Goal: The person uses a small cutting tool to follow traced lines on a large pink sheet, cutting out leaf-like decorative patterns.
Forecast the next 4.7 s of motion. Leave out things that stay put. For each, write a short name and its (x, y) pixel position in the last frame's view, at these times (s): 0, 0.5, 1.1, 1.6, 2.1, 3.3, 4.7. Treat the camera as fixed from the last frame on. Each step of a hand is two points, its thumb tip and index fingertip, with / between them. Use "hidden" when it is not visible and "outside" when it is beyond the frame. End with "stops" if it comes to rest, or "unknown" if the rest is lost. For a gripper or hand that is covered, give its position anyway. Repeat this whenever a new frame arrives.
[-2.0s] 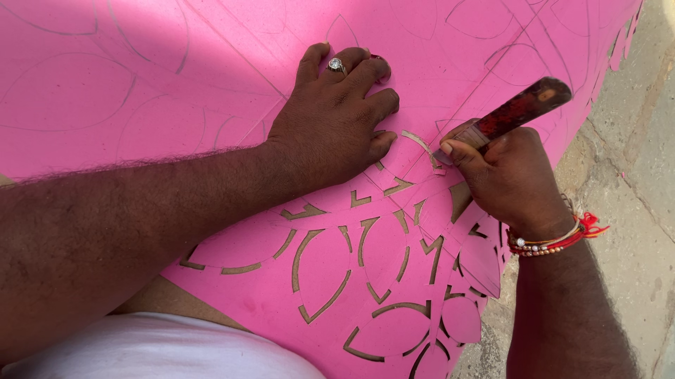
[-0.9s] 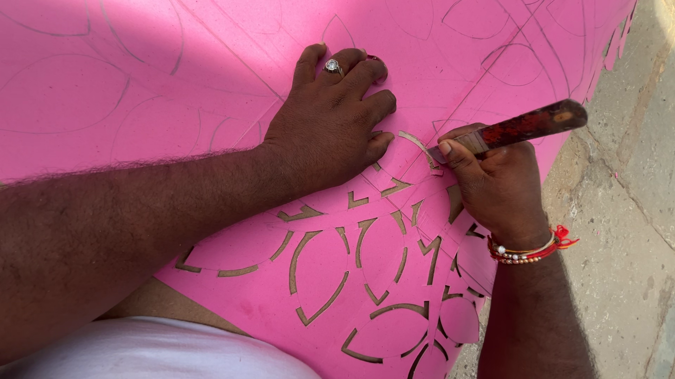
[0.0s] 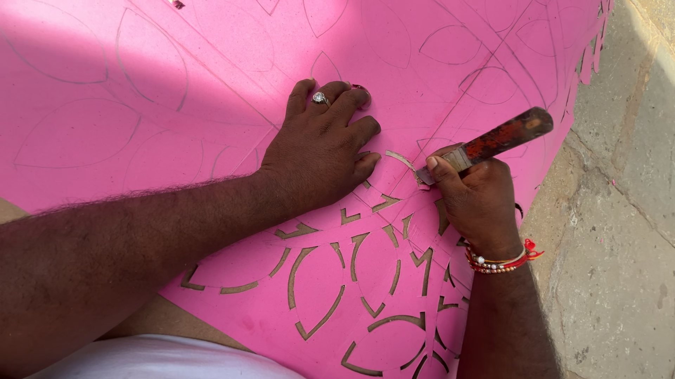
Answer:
craft knife with worn red-brown handle: (486, 145) (482, 145) (489, 147) (495, 156) (509, 164) (514, 169) (533, 179)
thin curved pink paper cutout: hidden hidden hidden hidden (386, 105) outside outside
left hand: (371, 159)/(364, 126) (370, 160)/(365, 127) (390, 170)/(395, 151) (392, 168)/(397, 161) (376, 136)/(377, 142) (359, 56)/outside (348, 89)/(349, 83)
right hand: (432, 160)/(432, 175) (427, 154)/(426, 171) (430, 153)/(426, 168) (436, 156)/(432, 156) (459, 157)/(453, 155) (464, 160)/(460, 157) (514, 166)/(502, 164)

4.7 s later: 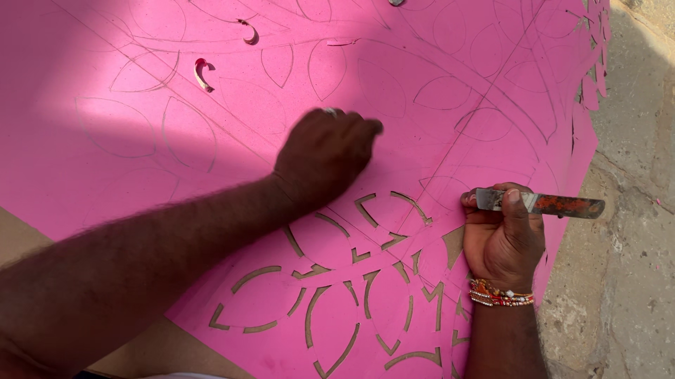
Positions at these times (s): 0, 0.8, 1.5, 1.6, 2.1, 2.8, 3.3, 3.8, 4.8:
craft knife with worn red-brown handle: (536, 203) (530, 205) (524, 202) (522, 202) (523, 200) (524, 201) (519, 204) (516, 203) (484, 200)
left hand: (363, 144)/(363, 138) (409, 275)/(425, 229) (408, 230)/(410, 213) (404, 231)/(406, 217) (413, 231)/(413, 215) (396, 227)/(403, 215) (402, 257)/(410, 217) (405, 252)/(402, 205) (405, 250)/(400, 206)
right hand: (517, 193)/(505, 192) (510, 192)/(497, 190) (504, 191)/(491, 189) (504, 191)/(491, 188) (504, 189)/(491, 186) (504, 190)/(492, 187) (496, 193)/(484, 192) (482, 194)/(474, 192) (440, 199)/(432, 204)

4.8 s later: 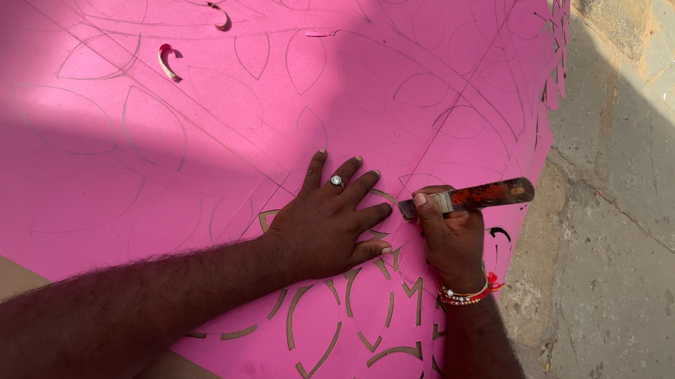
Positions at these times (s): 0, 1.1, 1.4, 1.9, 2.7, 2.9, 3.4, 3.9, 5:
craft knife with worn red-brown handle: (466, 199) (463, 197) (461, 196) (469, 190) (441, 182) (439, 182) (435, 176) (449, 179) (466, 193)
left hand: (386, 253)/(382, 204) (384, 254)/(379, 207) (384, 253)/(379, 207) (384, 248)/(380, 205) (382, 237)/(365, 193) stops
right hand: (422, 197)/(414, 201) (420, 199)/(415, 218) (418, 203)/(421, 230) (422, 192)/(417, 193) (398, 195)/(395, 187) (396, 195)/(394, 185) (394, 190)/(395, 191) (407, 196)/(406, 196) (421, 207)/(424, 219)

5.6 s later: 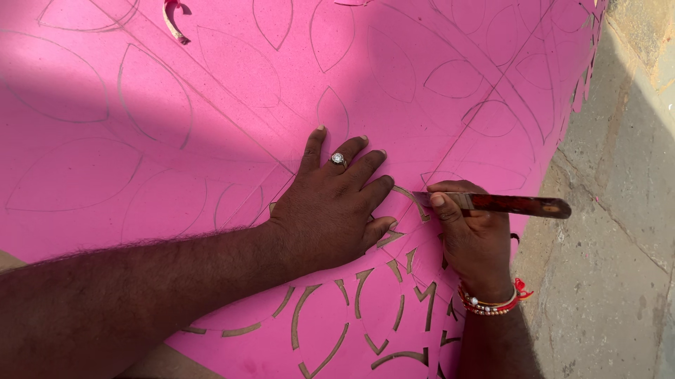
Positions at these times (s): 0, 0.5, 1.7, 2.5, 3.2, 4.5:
craft knife with worn red-brown handle: (491, 203) (486, 203) (493, 280) (496, 286) (499, 285) (490, 258)
left hand: (387, 226)/(382, 177) (386, 227)/(389, 176) (378, 243)/(382, 179) (363, 229)/(365, 155) (372, 264)/(389, 198) (397, 256)/(406, 209)
right hand: (438, 198)/(433, 192) (432, 195)/(429, 188) (462, 255)/(448, 245) (465, 261)/(454, 250) (473, 261)/(458, 249) (448, 229)/(438, 230)

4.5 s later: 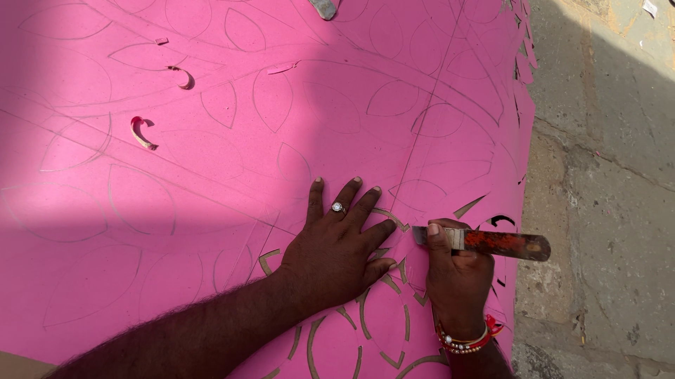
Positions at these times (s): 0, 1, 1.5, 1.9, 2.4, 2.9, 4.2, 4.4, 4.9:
craft knife with worn red-brown handle: (480, 241) (464, 238) (458, 247) (461, 224) (459, 225) (463, 231) (503, 246) (503, 247) (490, 244)
left hand: (391, 267)/(387, 222) (387, 256)/(391, 219) (382, 244)/(390, 224) (383, 245)/(388, 219) (385, 242)/(387, 220) (383, 243)/(387, 223) (392, 235)/(397, 217) (381, 243)/(386, 227) (360, 238)/(363, 228)
right hand: (432, 227)/(426, 231) (422, 225)/(417, 226) (417, 233)/(409, 237) (420, 221)/(413, 237) (419, 222)/(410, 234) (420, 225)/(411, 229) (464, 231)/(453, 228) (463, 231)/(451, 229) (469, 226)/(451, 227)

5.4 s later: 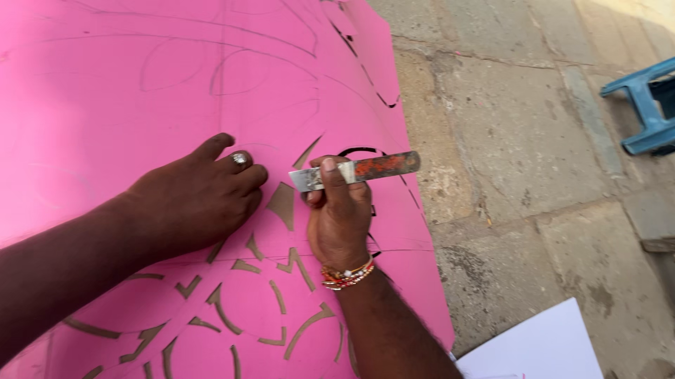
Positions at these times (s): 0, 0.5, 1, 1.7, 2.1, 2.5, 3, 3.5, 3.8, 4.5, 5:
craft knife with worn red-brown handle: (355, 171) (383, 174) (380, 176) (378, 178) (361, 165) (333, 140) (326, 122) (322, 133) (319, 135) (329, 136) (323, 125)
left hand: (229, 208)/(234, 196) (182, 150)/(192, 145) (245, 239)/(254, 208) (249, 243)/(245, 192) (248, 233)/(239, 184) (239, 230)/(230, 172) (229, 228)/(228, 168) (228, 225)/(226, 168) (229, 223)/(228, 167) (228, 232)/(224, 170) (227, 231)/(223, 170)
right hand: (330, 161)/(318, 167) (358, 163)/(349, 170) (354, 165)/(346, 172) (349, 167)/(342, 170) (316, 157)/(309, 169) (292, 143)/(288, 149) (289, 138)/(284, 152) (282, 148)/(277, 158) (280, 152)/(274, 161) (289, 144)/(283, 153) (286, 144)/(282, 156)

